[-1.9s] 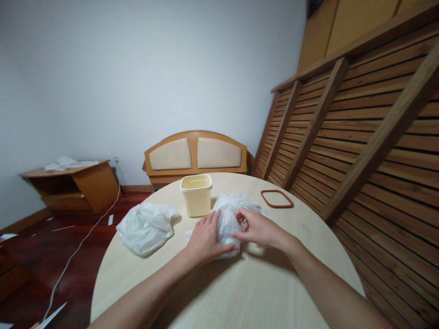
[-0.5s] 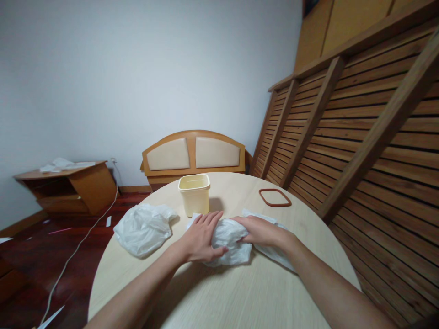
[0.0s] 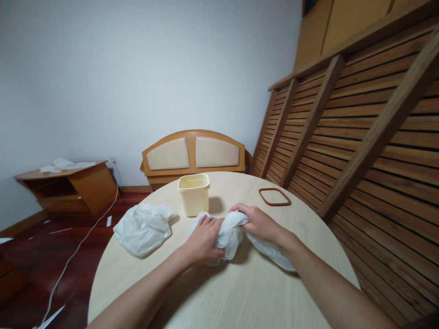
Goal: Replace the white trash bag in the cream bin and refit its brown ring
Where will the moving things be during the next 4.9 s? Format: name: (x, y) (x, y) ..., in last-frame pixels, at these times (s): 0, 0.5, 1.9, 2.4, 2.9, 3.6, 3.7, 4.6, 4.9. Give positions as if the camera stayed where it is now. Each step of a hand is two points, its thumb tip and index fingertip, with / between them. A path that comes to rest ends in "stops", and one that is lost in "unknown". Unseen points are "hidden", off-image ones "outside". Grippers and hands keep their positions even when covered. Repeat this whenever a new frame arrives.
white plastic trash bag: (231, 236) (231, 240) (218, 222) (219, 225) (218, 227) (217, 223) (210, 226) (206, 237) (202, 239)
left hand: (222, 251)/(229, 222) (236, 247)/(237, 214) (216, 223)/(211, 228) (220, 226)/(219, 228) (214, 225)/(213, 231) (222, 233)/(223, 209) (231, 237)/(230, 208) (226, 220)/(226, 233) (224, 218)/(228, 220)
right hand: (240, 223)/(229, 218) (233, 237)/(225, 221) (266, 215)/(257, 216) (220, 241)/(210, 210) (234, 230)/(233, 232) (255, 218)/(248, 220) (252, 219)/(244, 220) (234, 215)/(235, 223) (227, 222)/(227, 228)

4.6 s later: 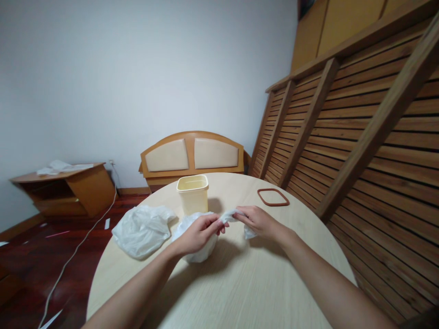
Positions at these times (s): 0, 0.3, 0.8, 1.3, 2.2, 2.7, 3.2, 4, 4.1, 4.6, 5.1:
left hand: (224, 220)/(224, 233) (222, 218)/(226, 221) (215, 218)/(217, 222) (216, 219)/(220, 225) (218, 223)/(216, 221) (221, 224)/(215, 220) (219, 221)/(214, 216) (228, 235)/(225, 212) (227, 232)/(225, 214) (215, 219)/(217, 214) (219, 220)/(220, 215)
right hand: (232, 215)/(233, 223) (225, 222)/(225, 228) (223, 228)/(217, 224) (226, 235)/(216, 233) (224, 231)/(212, 221) (226, 228)/(219, 227) (228, 225)/(219, 220) (223, 219)/(222, 216) (222, 220)/(223, 216) (222, 231)/(211, 217) (226, 220)/(218, 218)

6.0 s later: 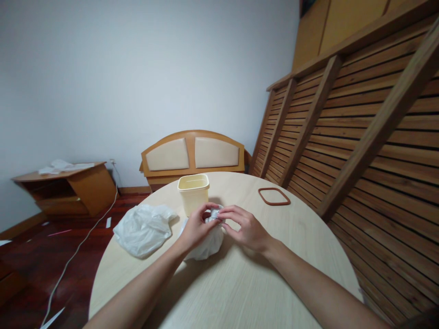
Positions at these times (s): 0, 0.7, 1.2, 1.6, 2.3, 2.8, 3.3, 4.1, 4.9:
left hand: (223, 219)/(219, 209) (222, 219)/(219, 207) (223, 219)/(221, 207) (224, 220)/(221, 206) (227, 223)/(221, 216) (228, 224)/(225, 218) (223, 219)/(221, 212) (223, 227)/(227, 217) (222, 223)/(219, 223)
right hand: (223, 224)/(216, 219) (226, 220)/(220, 220) (227, 215)/(224, 211) (226, 218)/(220, 218) (223, 225)/(221, 218) (225, 224)/(223, 219) (223, 224)/(221, 218) (226, 222)/(227, 221) (224, 231)/(222, 220)

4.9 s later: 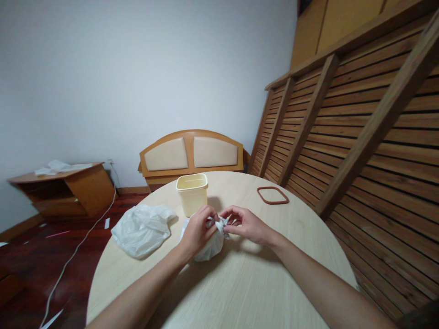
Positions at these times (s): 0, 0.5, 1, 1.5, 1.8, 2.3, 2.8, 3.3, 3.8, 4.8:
white plastic trash bag: (207, 241) (208, 241) (208, 243) (212, 236) (216, 236) (212, 238) (224, 231) (234, 233) (267, 227) (288, 213)
left hand: (220, 222)/(217, 223) (223, 226)/(222, 223) (227, 224)/(219, 227) (224, 236)/(223, 211) (225, 234)/(224, 214) (204, 209)/(212, 210) (217, 224)/(216, 211) (217, 227)/(221, 220) (217, 233)/(220, 227) unknown
right hand: (222, 231)/(220, 219) (221, 230)/(225, 227) (223, 224)/(227, 224) (225, 210)/(229, 212) (224, 212)/(227, 214) (210, 245)/(210, 213) (232, 220)/(230, 201) (223, 232)/(226, 209) (263, 217)/(259, 210) (282, 201)/(279, 197)

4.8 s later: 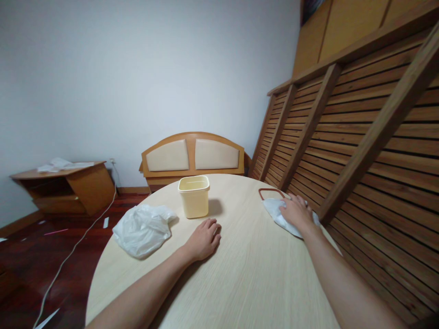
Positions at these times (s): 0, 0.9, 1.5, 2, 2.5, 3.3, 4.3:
white plastic trash bag: (142, 230) (142, 230) (142, 230) (142, 230) (142, 230) (139, 227) (188, 228)
small cream bin: (194, 196) (195, 195) (196, 196) (219, 209) (222, 205) (225, 193) (225, 193)
right hand: (283, 206)/(280, 201) (228, 225)/(227, 216) (227, 218)/(226, 210) (225, 229)/(225, 201) (226, 221)/(229, 198) (237, 201)/(229, 193) (232, 208)/(225, 204)

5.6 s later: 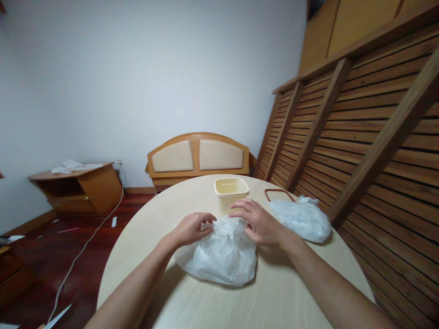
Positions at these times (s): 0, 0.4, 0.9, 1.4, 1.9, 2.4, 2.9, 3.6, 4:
white plastic trash bag: (219, 251) (229, 249) (226, 252) (237, 262) (246, 257) (245, 257) (251, 256) (264, 197) (251, 194)
left hand: (213, 229)/(216, 224) (208, 220)/(213, 220) (208, 212)/(210, 214) (224, 230)/(226, 230) (214, 247)/(215, 224) (203, 244)/(213, 232) (218, 231)/(221, 226) (227, 190)/(221, 167) (227, 184)/(229, 180)
right hand: (249, 225)/(230, 217) (258, 202)/(253, 191) (243, 222)/(238, 210) (234, 237)/(230, 229) (253, 219)/(240, 218) (231, 254)/(220, 225) (237, 239)/(228, 223) (262, 175)/(254, 170) (247, 175)/(239, 170)

